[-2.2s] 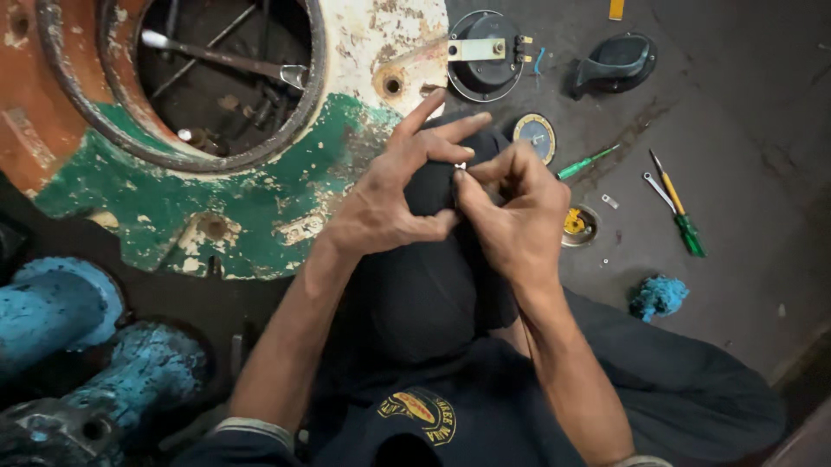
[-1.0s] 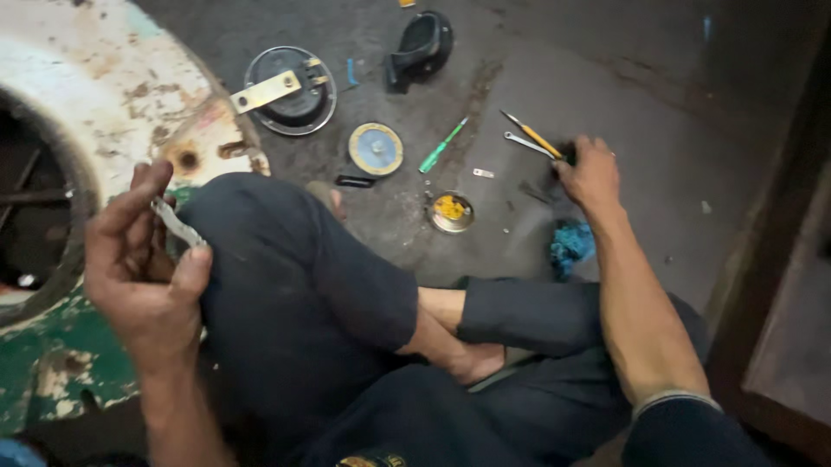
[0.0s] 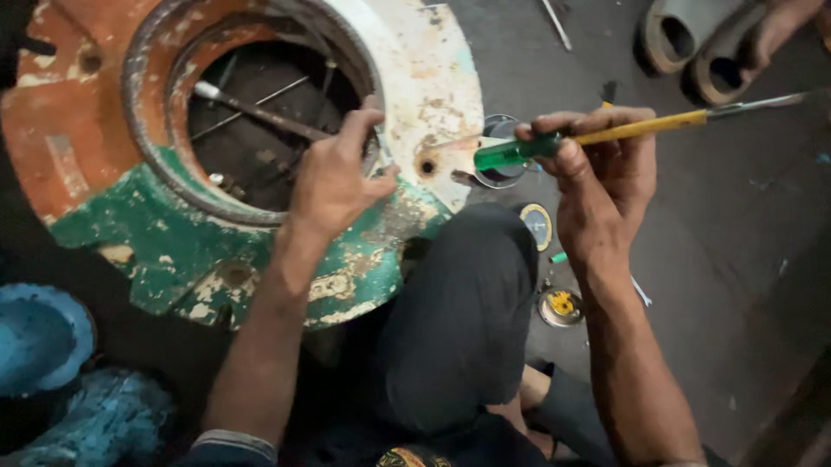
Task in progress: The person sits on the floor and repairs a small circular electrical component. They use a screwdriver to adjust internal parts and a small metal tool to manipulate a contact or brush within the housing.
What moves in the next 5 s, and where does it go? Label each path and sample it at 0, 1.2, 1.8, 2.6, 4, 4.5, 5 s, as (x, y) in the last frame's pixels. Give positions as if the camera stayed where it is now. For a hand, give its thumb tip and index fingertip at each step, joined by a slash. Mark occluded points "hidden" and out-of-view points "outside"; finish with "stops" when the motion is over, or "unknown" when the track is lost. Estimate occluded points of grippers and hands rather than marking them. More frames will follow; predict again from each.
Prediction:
yellow-shaft screwdriver with green handle: (636, 128) (419, 56) (581, 132) (662, 353) (669, 314) stops
bent shiny metal strip: (383, 153) hidden (383, 150) (354, 154) hidden hidden hidden
left hand: (395, 167)/(376, 115) (384, 145)/(367, 93) (394, 175)/(380, 122) (349, 164)/(343, 128) unknown
right hand: (563, 141)/(585, 129) (382, 84)/(398, 57) (539, 157)/(550, 140) (656, 349)/(663, 350) (634, 329)/(643, 324) (605, 331)/(620, 325) (631, 334)/(636, 328)

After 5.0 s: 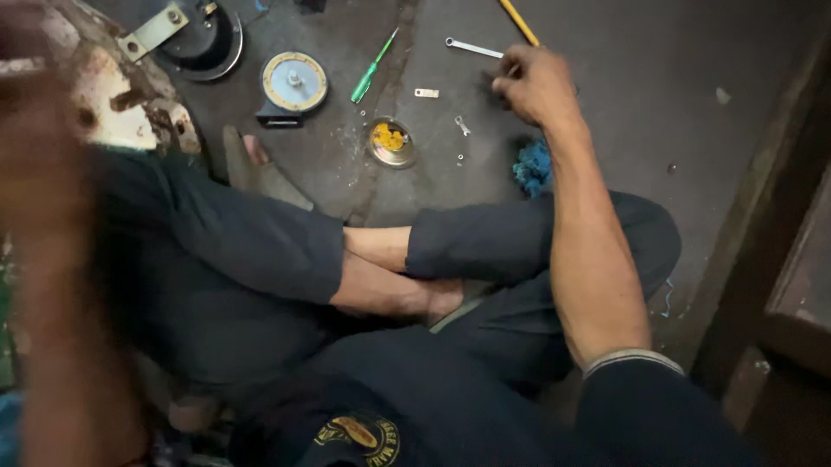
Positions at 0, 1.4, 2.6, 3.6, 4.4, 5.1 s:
round metal horn housing with yellow insert: (390, 141) (416, 170) (387, 148) (406, 132) (399, 133) (399, 139)
small green tester screwdriver: (374, 66) (374, 66) hidden (494, 135) (433, 167) (432, 185)
left hand: (236, 101)/(229, 87) (400, 148)/(411, 139) (255, 111)/(335, 80) (263, 110)/(327, 72) (273, 110)/(319, 61) (285, 107)/(342, 69)
right hand: (495, 85)/(500, 71) (518, 84)/(524, 67) (390, 108)/(388, 90) (436, 139)/(482, 89) (379, 160)/(403, 147) (385, 176)/(399, 160)

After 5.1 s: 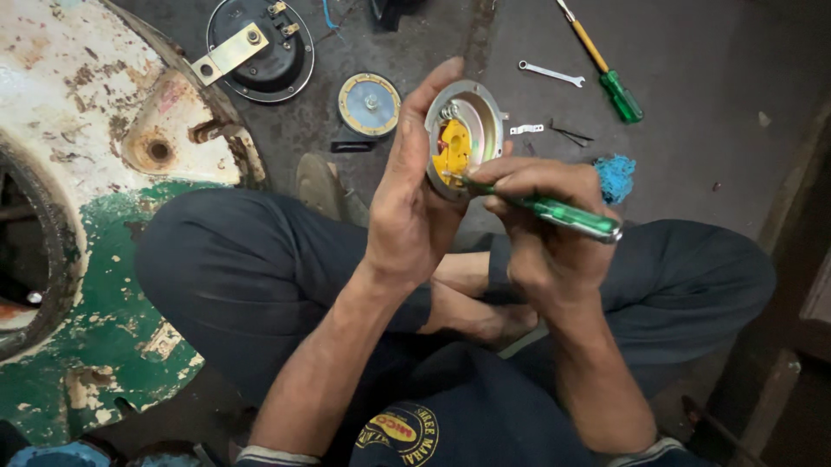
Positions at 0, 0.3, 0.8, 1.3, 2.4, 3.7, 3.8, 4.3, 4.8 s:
round metal horn housing with yellow insert: (464, 140) (470, 139) (487, 147) (484, 143) (497, 166) (513, 181) (511, 182) (560, 198) (603, 212)
small green tester screwdriver: (539, 205) (553, 191) (576, 169) (559, 189) (674, 196) (727, 258) hidden outside outside
left hand: (401, 123)/(452, 81) (407, 120)/(464, 88) (423, 126)/(483, 98) (427, 127)/(484, 92) (416, 154)/(486, 83) (440, 167)/(511, 105) (445, 170)/(514, 106) (639, 375)/(629, 364) (560, 181)/(596, 137)
right hand: (490, 194)/(517, 182) (497, 184)/(526, 176) (507, 163)/(537, 154) (501, 166)/(524, 159) (567, 172)/(595, 181) (538, 205)/(568, 192) (588, 215)/(629, 198) (704, 220)/(723, 223) (649, 223)/(663, 213)

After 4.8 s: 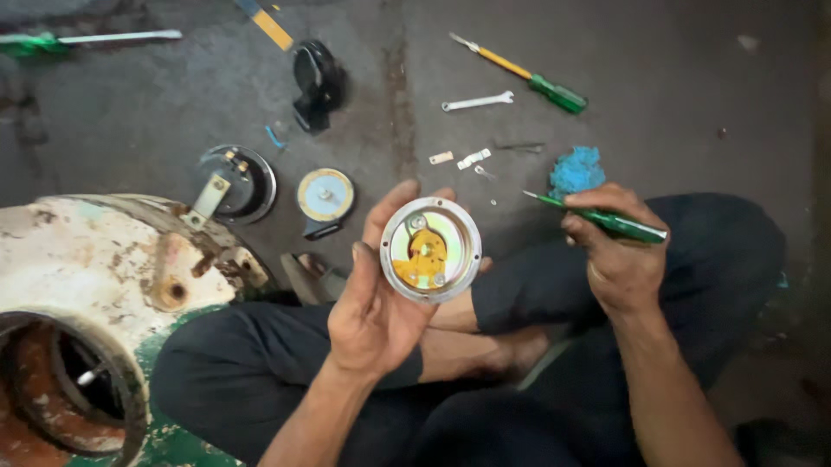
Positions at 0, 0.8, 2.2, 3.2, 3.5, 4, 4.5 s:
round metal horn housing with yellow insert: (430, 249) (395, 251) (348, 230) (355, 231) (369, 234) (376, 245) (380, 244)
small green tester screwdriver: (600, 217) (477, 220) (338, 338) stops
short flat metal contact tab: (441, 157) (441, 157) hidden (401, 149) (373, 208) (356, 249) (355, 249)
left hand: (353, 246)/(413, 188) (355, 291)/(370, 174) (289, 212)/(343, 170) (291, 213)/(361, 177) (305, 207)/(379, 187) (325, 207)/(387, 203) (328, 209)/(392, 203)
right hand: (566, 221)/(575, 207) (492, 221)/(522, 236) (462, 168)/(460, 155) (418, 161)/(419, 153) (395, 209)/(391, 204) (384, 252)/(366, 247) (384, 257)/(361, 249)

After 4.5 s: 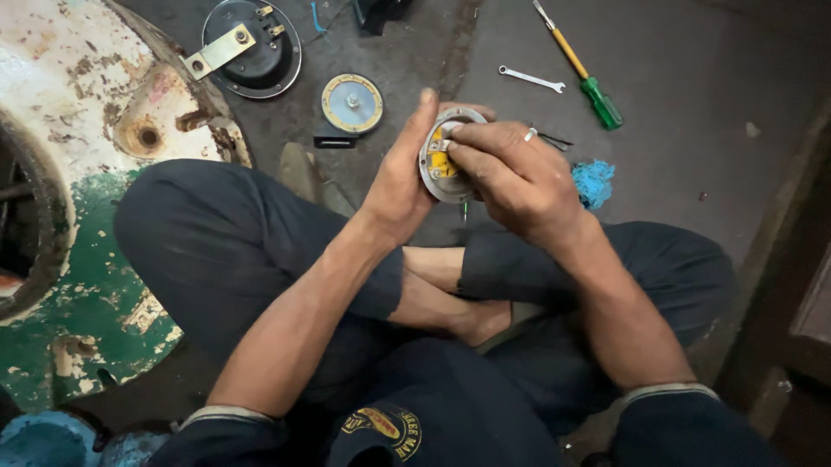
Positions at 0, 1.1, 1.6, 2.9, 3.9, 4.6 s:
round metal horn housing with yellow insert: (453, 156) (456, 166) (455, 169) stops
left hand: (419, 97)/(484, 118) (404, 105)/(496, 118) (407, 106)/(499, 119) (423, 110)/(505, 128) (420, 110)/(504, 128) (413, 105)/(495, 125)
right hand: (463, 167)/(456, 145) (463, 175)/(453, 158) (458, 181)/(450, 163) (469, 181)/(457, 164) (469, 185)/(455, 167) (469, 177)/(457, 159)

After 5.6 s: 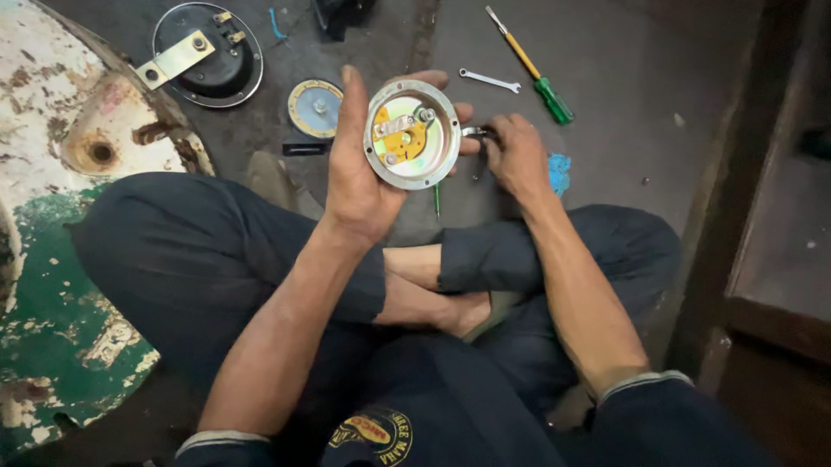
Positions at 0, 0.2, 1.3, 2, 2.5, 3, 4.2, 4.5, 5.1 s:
round metal horn housing with yellow insert: (412, 134) (393, 116) (416, 141) (449, 160) (457, 176) (463, 188) (466, 167) (462, 169) (461, 175)
short flat metal contact tab: (393, 126) (372, 110) (398, 131) (438, 149) hidden hidden hidden hidden hidden
left hand: (338, 77)/(439, 79) (315, 67)/(419, 61) (360, 81)/(447, 90) (410, 97)/(476, 118) (438, 118)/(485, 135) (460, 144)/(489, 143) (464, 156)/(478, 125) (459, 155)/(476, 135) (457, 161)/(473, 146)
right hand: (490, 143)/(491, 128) (494, 137)/(498, 126) (502, 104)/(505, 96) (489, 153)/(500, 137) (472, 165)/(487, 149) (472, 161)/(501, 151) (527, 133)/(552, 132) stops

